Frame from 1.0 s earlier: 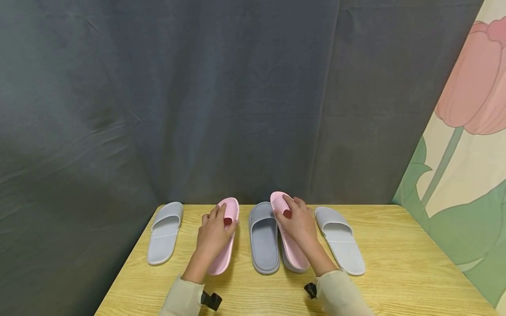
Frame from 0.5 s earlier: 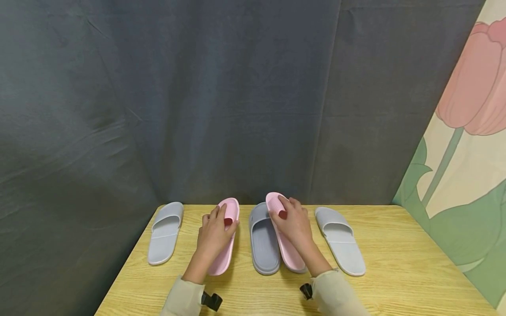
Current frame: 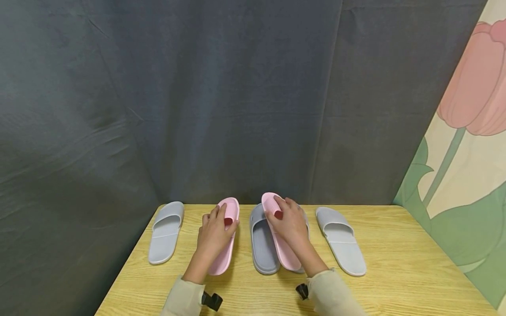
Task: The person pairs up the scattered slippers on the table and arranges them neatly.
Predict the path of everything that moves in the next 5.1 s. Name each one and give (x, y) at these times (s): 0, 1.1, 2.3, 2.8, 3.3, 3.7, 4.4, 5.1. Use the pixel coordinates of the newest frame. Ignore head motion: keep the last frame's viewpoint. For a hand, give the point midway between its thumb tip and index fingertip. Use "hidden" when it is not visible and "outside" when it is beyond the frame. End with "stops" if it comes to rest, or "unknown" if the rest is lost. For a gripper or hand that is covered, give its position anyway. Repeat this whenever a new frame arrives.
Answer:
pink slipper: (223, 237) (221, 237) (221, 236) (218, 235) (213, 234) (210, 233) stops
pink slipper: (281, 232) (265, 232) (254, 233) (248, 232) (239, 231) (237, 232) (234, 233) (233, 234)
left hand: (236, 213) (234, 213) (233, 212) (230, 211) (224, 210) (222, 210) (221, 213) (219, 215)
right hand: (277, 204) (261, 205) (250, 207) (244, 206) (237, 206) unknown

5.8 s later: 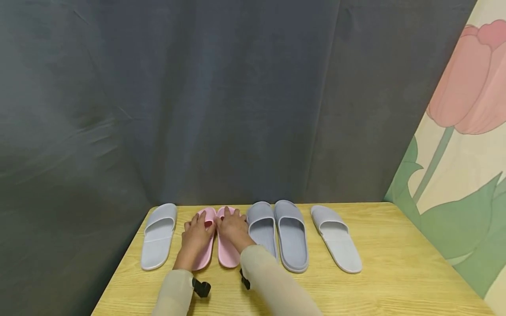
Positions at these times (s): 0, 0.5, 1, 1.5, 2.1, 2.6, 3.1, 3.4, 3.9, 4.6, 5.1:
left hand: (215, 217) (216, 220) (217, 220) (214, 215) (209, 214) (204, 213) (199, 212) (194, 212) (190, 214) (186, 216) (184, 215)
right hand: (227, 212) (225, 216) (226, 216) (237, 211) (245, 208) (248, 207) (256, 207) (260, 207) (276, 207) (295, 210) (306, 211)

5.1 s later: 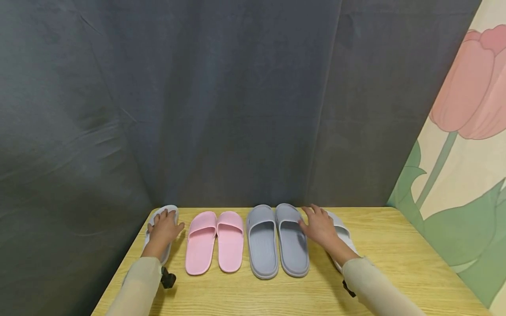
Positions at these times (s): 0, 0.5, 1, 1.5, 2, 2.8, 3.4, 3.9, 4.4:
right hand: (307, 215) (316, 217) (323, 220) stops

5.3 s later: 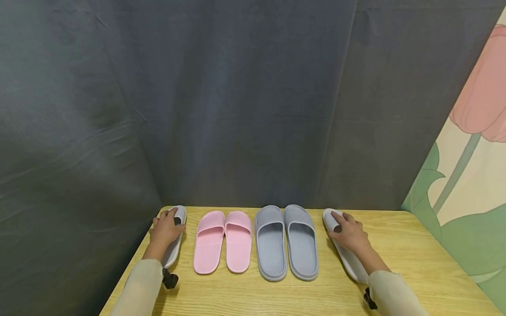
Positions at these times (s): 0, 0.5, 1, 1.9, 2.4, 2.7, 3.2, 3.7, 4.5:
light gray slipper: (170, 239) (171, 240) (177, 242) (190, 246) (196, 246) (202, 247) (206, 247) (213, 249) (220, 250)
light gray slipper: (347, 246) (346, 246) (347, 247) (345, 250) (341, 250) (340, 251) (336, 251) (334, 251) hidden
left hand: (185, 217) (187, 216) (194, 217) (208, 220) (215, 219) (221, 220) (225, 221) (231, 222) (239, 222)
right hand: (338, 223) (338, 222) (336, 221) (334, 224) (331, 223) (330, 224) (327, 224) (324, 224) unknown

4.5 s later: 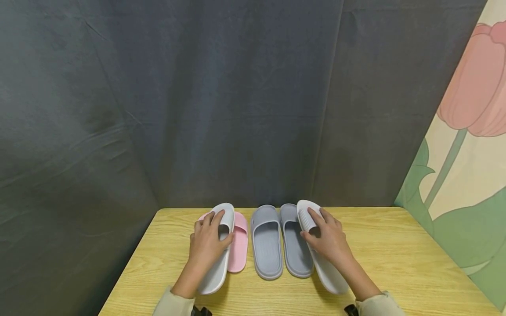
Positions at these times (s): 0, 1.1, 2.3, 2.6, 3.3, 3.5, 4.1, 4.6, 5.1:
light gray slipper: (216, 249) (227, 249) (241, 251) (246, 249) (259, 248) (263, 246) (269, 243) (278, 239) (286, 238)
light gray slipper: hidden (314, 247) (305, 247) (303, 247) (304, 245) (306, 245) (311, 243) (318, 240) (325, 240)
left hand: (234, 222) (245, 222) (260, 224) (266, 224) (279, 223) (282, 222) (290, 219) (298, 216) (307, 215)

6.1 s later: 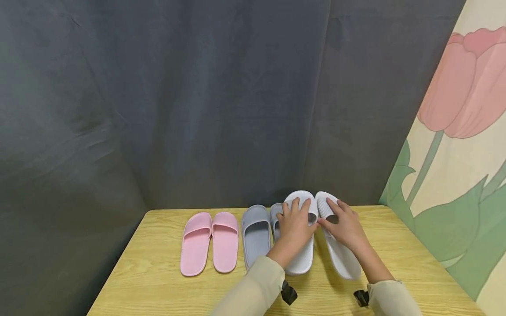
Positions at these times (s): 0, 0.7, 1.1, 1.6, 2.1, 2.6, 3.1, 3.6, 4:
light gray slipper: (300, 233) (314, 235) (316, 236) (321, 241) (322, 244) stops
light gray slipper: (338, 235) (350, 237) (352, 238) (358, 242) (359, 245) stops
left hand: (320, 211) (332, 213) (334, 215) (339, 220) (340, 223) stops
right hand: (329, 210) (341, 212) (343, 213) (347, 218) (347, 222) stops

